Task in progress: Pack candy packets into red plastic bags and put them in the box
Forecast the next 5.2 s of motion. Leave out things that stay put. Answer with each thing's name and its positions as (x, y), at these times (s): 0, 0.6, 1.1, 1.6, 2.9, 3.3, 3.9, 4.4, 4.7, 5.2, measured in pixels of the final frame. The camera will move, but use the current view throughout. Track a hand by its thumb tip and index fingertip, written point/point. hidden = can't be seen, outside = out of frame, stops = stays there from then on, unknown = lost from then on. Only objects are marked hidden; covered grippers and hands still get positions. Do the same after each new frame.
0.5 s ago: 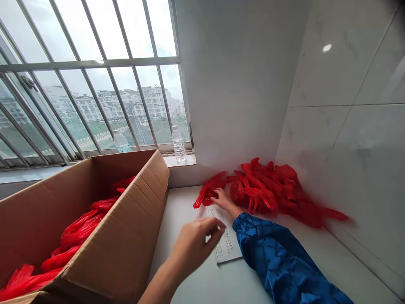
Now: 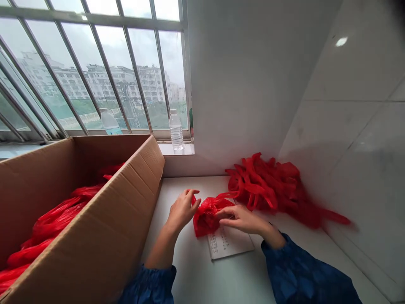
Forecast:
red plastic bag of candy: (209, 215) (206, 193) (190, 181) (189, 181) (215, 225) (214, 223) (218, 223) (216, 236) (216, 236) (225, 223)
left hand: (199, 200)/(200, 196) (199, 196)/(201, 188) (186, 179)/(182, 173) (184, 179)/(181, 173) (217, 212)/(223, 213) (210, 206)/(216, 208) (195, 202)/(202, 201) (213, 218)/(221, 214) (214, 219)/(216, 221) (206, 200)/(204, 204)
right hand: (219, 223)/(214, 219) (243, 220)/(242, 216) (236, 230)/(246, 223) (236, 229)/(246, 222) (219, 219)/(225, 216) (231, 220)/(234, 225) (244, 224)/(248, 228) (223, 217)/(219, 209) (224, 216)/(223, 216) (241, 208)/(243, 213)

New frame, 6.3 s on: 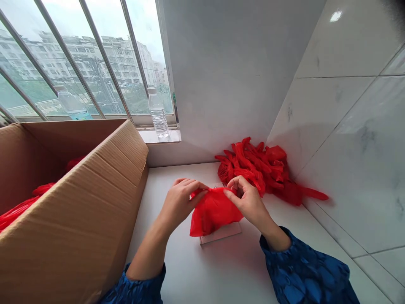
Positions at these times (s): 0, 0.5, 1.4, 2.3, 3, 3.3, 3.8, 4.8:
red plastic bag of candy: (213, 212) (210, 213) (219, 207) (213, 203) (220, 220) (221, 220) (221, 220) (221, 224)
left hand: (206, 191)/(206, 193) (209, 206)/(215, 190) (173, 175)/(171, 180) (187, 183)/(192, 169) (202, 221)/(205, 183) (201, 225)/(205, 185) (196, 222)/(201, 184) (196, 219)/(202, 187)
right hand: (225, 191)/(229, 190) (225, 194)/(225, 189) (270, 169)/(264, 171) (268, 180)/(263, 173) (240, 236)/(234, 198) (238, 216)/(238, 216) (214, 227)/(209, 220) unknown

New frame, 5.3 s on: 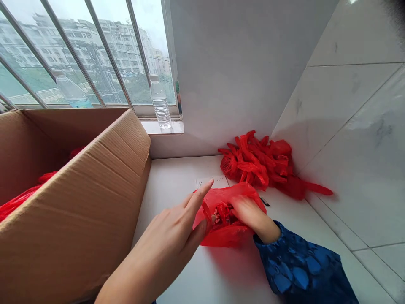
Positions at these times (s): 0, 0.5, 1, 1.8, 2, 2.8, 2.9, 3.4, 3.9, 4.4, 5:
small red candy packet with white label: hidden (230, 202) (223, 196) (219, 218) stops
dark brown candy packet: hidden hidden hidden hidden hidden hidden hidden (236, 205) (226, 201) stops
left hand: (202, 215)/(212, 182) (202, 209)/(207, 179) (195, 203)/(205, 178) (200, 208)/(209, 180) stops
right hand: (232, 209)/(228, 207) (229, 197)/(228, 201) (230, 188)/(232, 192) (235, 229)/(228, 216) (238, 232)/(230, 214) (237, 229)/(231, 216) (238, 226)/(233, 214) (234, 210)/(234, 211) (233, 195)/(229, 200) stops

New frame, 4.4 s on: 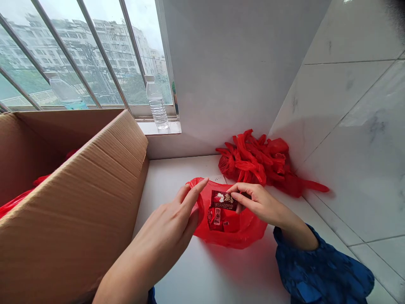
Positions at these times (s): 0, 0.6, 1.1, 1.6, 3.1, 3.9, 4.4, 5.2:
right hand: (232, 194)/(227, 200) (231, 196)/(228, 203) (233, 197)/(229, 203) (214, 214)/(213, 213) (215, 215)/(215, 219) (236, 202)/(234, 209) (236, 202)/(234, 211) (246, 217)/(248, 212)

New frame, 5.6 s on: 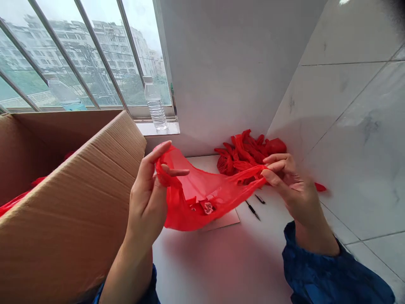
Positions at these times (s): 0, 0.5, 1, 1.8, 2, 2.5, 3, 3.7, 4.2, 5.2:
red plastic bag of candy: (202, 196) (205, 206) (216, 202) (207, 212) (205, 210) (206, 201) (205, 212) (205, 209) (203, 212) (211, 214)
left hand: (167, 166)/(170, 146) (194, 181)/(203, 172) (220, 195)/(213, 166) (209, 175)/(216, 176) (206, 175)/(207, 171) (184, 166)/(182, 162) (189, 175)/(181, 163) (192, 188)/(195, 187) (208, 207)/(208, 192) (218, 231)/(205, 193)
right hand: (264, 173)/(266, 178) (201, 218)/(209, 172) (227, 167)/(216, 170) (221, 185)/(226, 190) (226, 193)/(236, 199) (246, 209)/(263, 214) (239, 182)/(234, 180) (229, 190)/(226, 189) (213, 208)/(209, 192) (230, 195)/(223, 196)

